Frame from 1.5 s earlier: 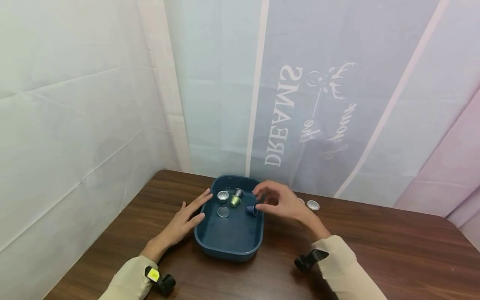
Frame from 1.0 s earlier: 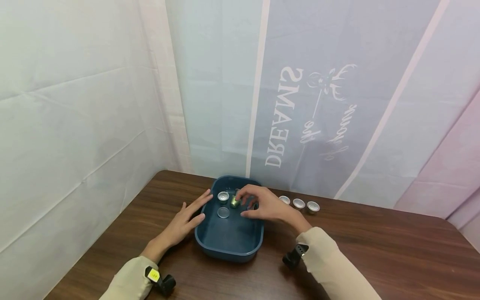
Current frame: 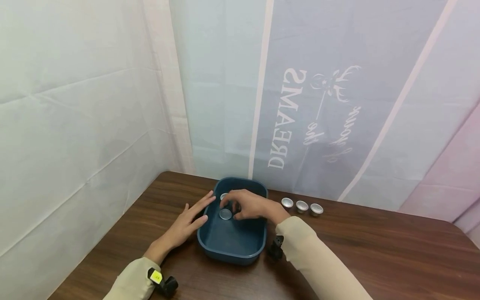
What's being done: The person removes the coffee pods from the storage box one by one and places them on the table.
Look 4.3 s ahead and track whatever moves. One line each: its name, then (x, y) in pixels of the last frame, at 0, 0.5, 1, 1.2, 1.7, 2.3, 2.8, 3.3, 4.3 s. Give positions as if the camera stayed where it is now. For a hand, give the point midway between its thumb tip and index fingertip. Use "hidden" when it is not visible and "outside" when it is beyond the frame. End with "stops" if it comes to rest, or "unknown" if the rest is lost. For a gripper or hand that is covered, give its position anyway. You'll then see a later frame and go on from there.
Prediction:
dark coffee pod with silver lid: (226, 214) (226, 216) (226, 217) (226, 217) (224, 217) (228, 210) (239, 200) (259, 192) (303, 194)
right hand: (229, 214) (227, 220) (227, 221) (226, 222) (225, 221) (228, 212) (239, 202) (261, 194) (306, 196)

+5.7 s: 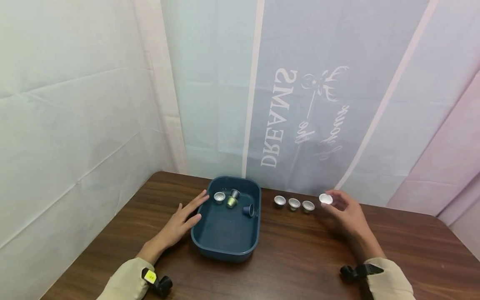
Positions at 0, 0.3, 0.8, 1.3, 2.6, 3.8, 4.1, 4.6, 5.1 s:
dark coffee pod with silver lid: (325, 200) (325, 203) (324, 207) (322, 209) (322, 209) hidden hidden (322, 210) (322, 210)
right hand: (330, 201) (329, 205) (327, 208) (326, 210) (330, 204) (311, 194) (293, 192) (261, 193) (241, 198)

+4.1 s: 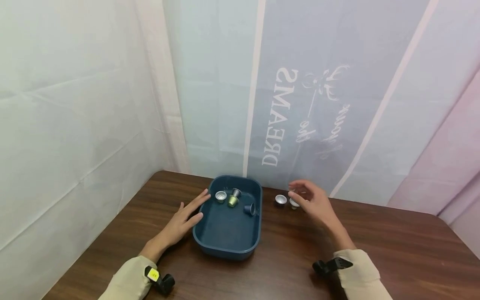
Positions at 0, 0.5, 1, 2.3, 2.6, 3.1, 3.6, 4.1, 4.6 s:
metallic coffee pod with silver lid: (221, 197) (221, 197) (221, 197) (221, 197) (220, 196) (220, 199) (219, 207) (219, 209) (218, 212)
right hand: (294, 191) (262, 191) (242, 197) (221, 197) (221, 199) (220, 202) (218, 209) (218, 212) (218, 216)

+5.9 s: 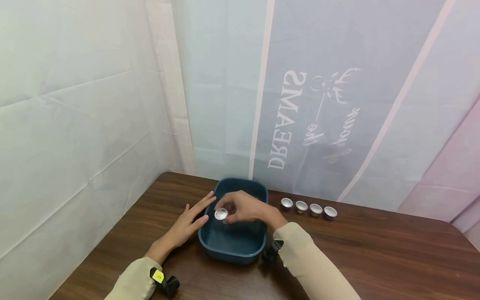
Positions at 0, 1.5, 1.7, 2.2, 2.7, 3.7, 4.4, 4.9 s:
metallic coffee pod with silver lid: (221, 214) (260, 201) (267, 200) (281, 203) (288, 213) (288, 219) stops
right hand: (223, 218) (260, 205) (268, 203) (282, 207) (289, 215) (291, 223) stops

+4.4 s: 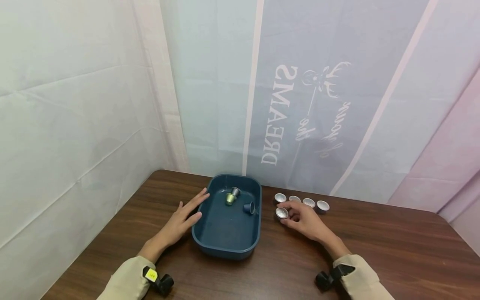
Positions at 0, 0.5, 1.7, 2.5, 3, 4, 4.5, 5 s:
dark blue coffee pod with silver lid: (249, 208) (249, 208) (249, 208) (249, 208) (249, 208) (230, 217) (226, 216) (225, 216)
right hand: (284, 217) (285, 217) (288, 207) (256, 199) (244, 200) (231, 222) (226, 219) (226, 220)

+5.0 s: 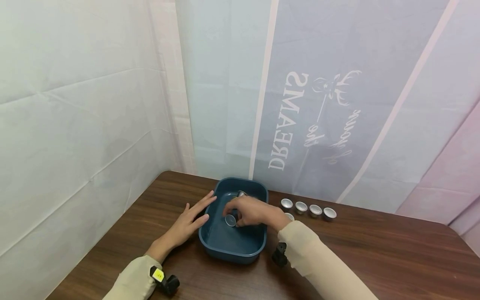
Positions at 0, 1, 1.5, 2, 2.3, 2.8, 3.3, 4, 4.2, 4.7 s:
dark blue coffee pod with silver lid: (232, 219) (229, 223) (232, 220) (250, 200) (266, 195) (290, 198) (304, 208) (306, 219) stops
right hand: (233, 223) (230, 229) (231, 225) (250, 204) (267, 198) (293, 200) (308, 209) (310, 221) (308, 224) (307, 225)

